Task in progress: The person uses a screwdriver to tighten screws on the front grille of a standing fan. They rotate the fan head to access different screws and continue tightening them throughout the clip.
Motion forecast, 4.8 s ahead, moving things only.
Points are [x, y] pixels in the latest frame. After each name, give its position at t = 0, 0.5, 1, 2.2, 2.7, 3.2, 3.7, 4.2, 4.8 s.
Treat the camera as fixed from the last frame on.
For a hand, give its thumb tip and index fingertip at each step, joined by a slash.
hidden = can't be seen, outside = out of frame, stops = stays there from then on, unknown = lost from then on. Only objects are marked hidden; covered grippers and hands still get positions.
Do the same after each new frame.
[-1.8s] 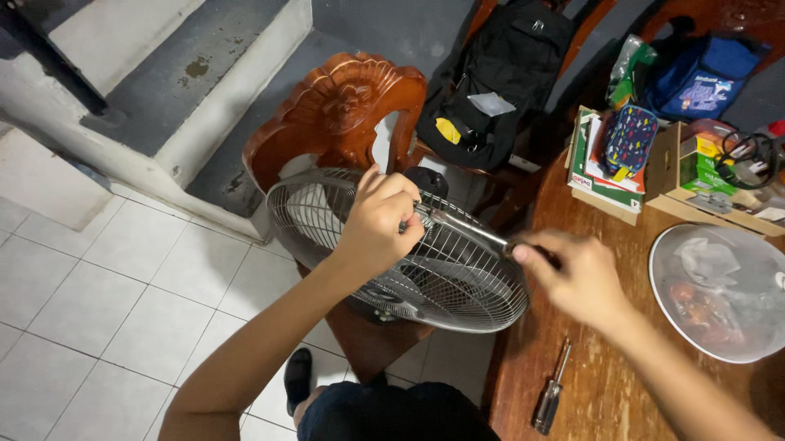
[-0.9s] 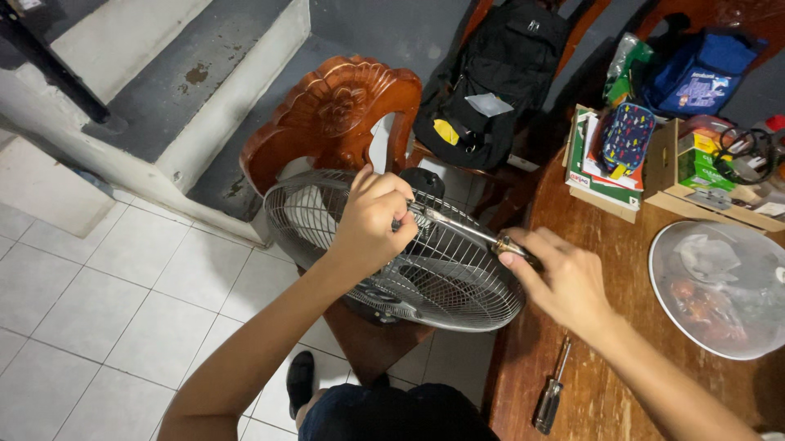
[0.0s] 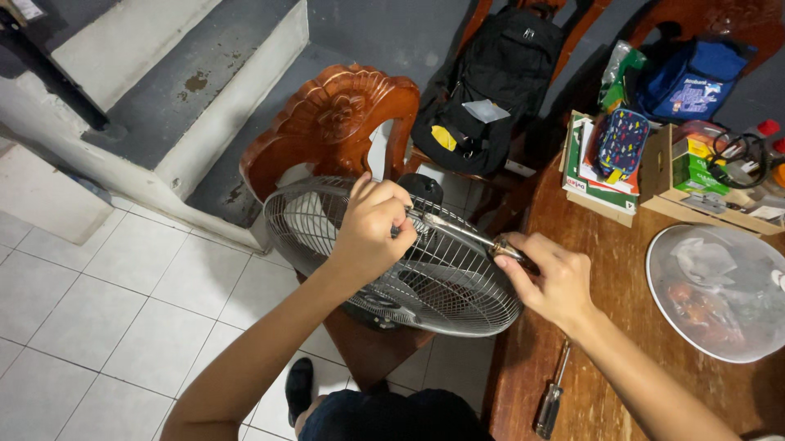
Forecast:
long screwdriver with dark amber handle: [489, 245] [492, 249] [496, 250] [500, 259] [501, 239] [491, 249] [494, 246] [494, 242] [496, 249]
right hand: [500, 255]/[509, 238] [502, 258]/[513, 242] [508, 262]/[509, 259] [509, 256]/[505, 265] [505, 252]/[516, 227] [500, 262]/[510, 239] [499, 261]/[508, 240] [504, 260]/[509, 239] [502, 269]/[506, 252]

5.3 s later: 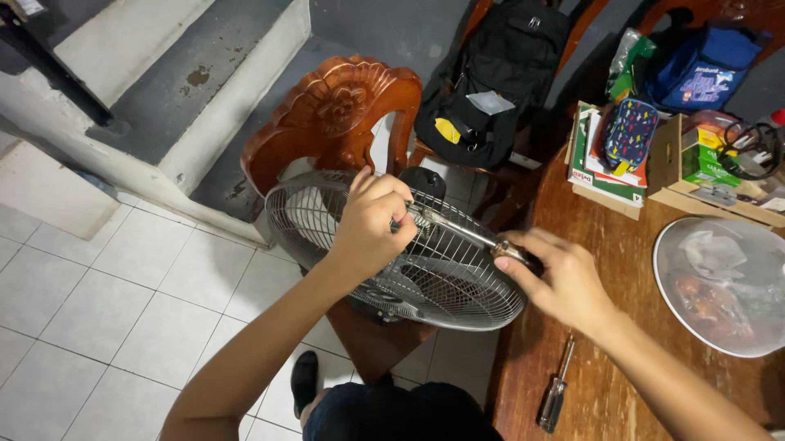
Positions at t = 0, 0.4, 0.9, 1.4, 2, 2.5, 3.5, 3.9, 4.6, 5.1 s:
electric fan with wire grille: [396, 252] [394, 254] [396, 252] [392, 247] [391, 246] [388, 254] [408, 266] [406, 239] [385, 240] [431, 261]
long screwdriver with dark amber handle: [495, 246] [493, 243] [494, 239] [516, 232] [547, 328] [554, 349] stops
left hand: [407, 216]/[394, 223] [406, 215]/[393, 222] [406, 216]/[392, 223] [407, 214]/[394, 220] [405, 221]/[392, 221] [246, 227]/[253, 221] [285, 232]/[288, 223] [292, 209]/[292, 201] [284, 204]/[282, 196] [293, 242]/[291, 229]
right hand: [500, 261]/[506, 236] [502, 258]/[504, 235] [506, 260]/[511, 238] [509, 261]/[520, 254] [544, 328]/[550, 327] [525, 350]/[539, 340] [505, 317]/[509, 304] [414, 229]/[423, 209] [317, 186]/[320, 176] [566, 315]/[556, 288]

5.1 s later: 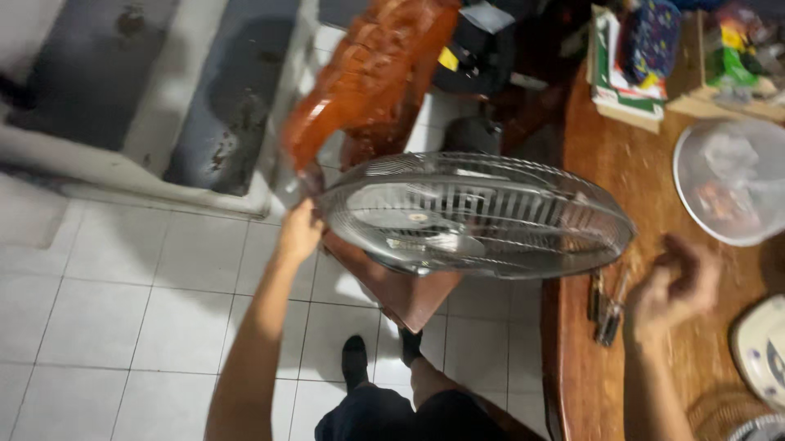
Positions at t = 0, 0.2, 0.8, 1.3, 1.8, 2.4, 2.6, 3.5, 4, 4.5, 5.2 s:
electric fan with wire grille: [472, 218] [456, 217] [425, 237] [404, 242] [459, 221] [498, 216] [498, 220] [496, 226] stops
long screwdriver with dark amber handle: [596, 292] [596, 292] [596, 292] [596, 292] [596, 292] [596, 292] [592, 284] [625, 206] [615, 206] [600, 210] [607, 205]
left hand: [321, 221]/[315, 207] [307, 222]/[311, 204] [316, 222]/[312, 215] [307, 222]/[311, 218] [344, 189]/[340, 172] [487, 185]/[488, 161] [484, 190]/[485, 165] [503, 194]/[501, 176] stops
right hand: [658, 264]/[648, 239] [585, 273]/[595, 252] [555, 270]/[549, 259] [522, 264]/[521, 254] [592, 252]/[596, 244] [613, 286]/[617, 284] [580, 284]/[592, 290] [617, 215]/[631, 196] [608, 215]/[620, 196] [596, 219]/[592, 206] [606, 216]/[612, 197]

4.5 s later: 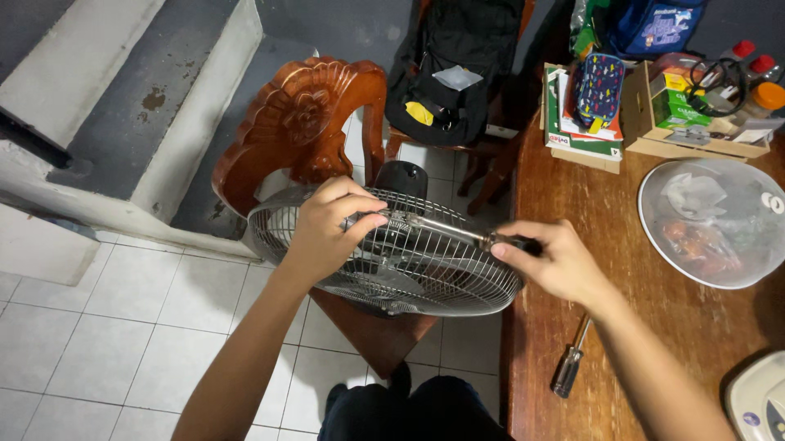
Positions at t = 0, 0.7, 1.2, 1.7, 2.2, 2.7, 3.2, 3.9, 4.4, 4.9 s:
electric fan with wire grille: [385, 251] [383, 255] [375, 260] [371, 266] [371, 264] [370, 264] [368, 263] [374, 259] stops
left hand: [383, 218]/[381, 206] [383, 219]/[383, 205] [381, 221]/[381, 208] [396, 233]/[394, 212] [404, 230]/[403, 218] [406, 230]/[403, 220] [372, 245]/[361, 250] [379, 219]/[370, 232] stops
right hand: [496, 249]/[496, 238] [501, 246]/[505, 228] [495, 247]/[504, 227] [499, 252]/[506, 242] [495, 250]/[501, 225] [487, 250]/[494, 227] [496, 250]/[501, 232] [495, 245]/[501, 225] [495, 244]/[492, 231] [496, 242]/[507, 225]

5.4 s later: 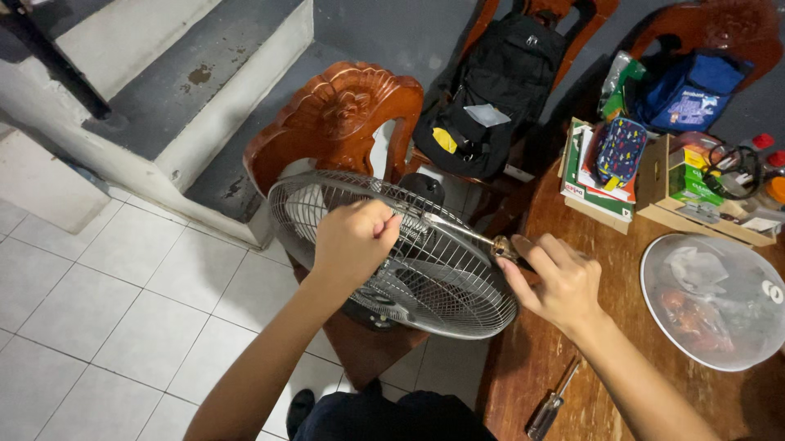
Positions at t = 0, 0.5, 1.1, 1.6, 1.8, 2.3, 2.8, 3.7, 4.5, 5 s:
electric fan with wire grille: [394, 255] [386, 259] [379, 260] stops
long screwdriver with dark amber handle: [493, 244] [495, 248] [493, 250] [496, 247] [500, 253] [492, 255] [493, 253] [500, 261] [491, 256] [502, 256]
left hand: [401, 218]/[385, 221] [400, 217]/[401, 205] stops
right hand: [502, 258]/[520, 244] [507, 261]/[520, 245] [504, 265]/[514, 252] [504, 263]/[517, 242] [510, 260]/[509, 257] [501, 264]/[506, 253] [504, 267]/[516, 251] [513, 259]/[505, 266] [502, 271]/[513, 251] [511, 268]/[514, 272]

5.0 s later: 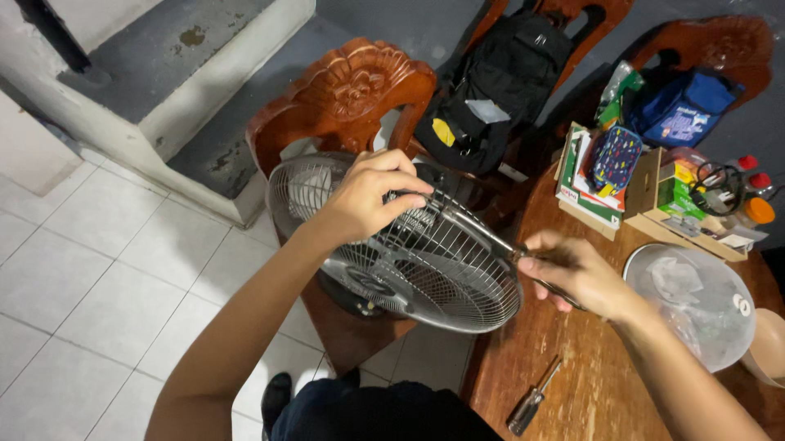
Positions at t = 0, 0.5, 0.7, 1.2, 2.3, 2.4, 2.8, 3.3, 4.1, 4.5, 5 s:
right hand: [522, 264]/[522, 268] [508, 269]/[519, 254] [507, 266]/[518, 252] [512, 262]/[523, 249] [515, 262]/[523, 247] [514, 262]/[527, 243] [521, 261]/[529, 250] [517, 261]/[532, 250] [517, 258]/[528, 245] [525, 255]/[517, 269] [512, 265]/[517, 249]

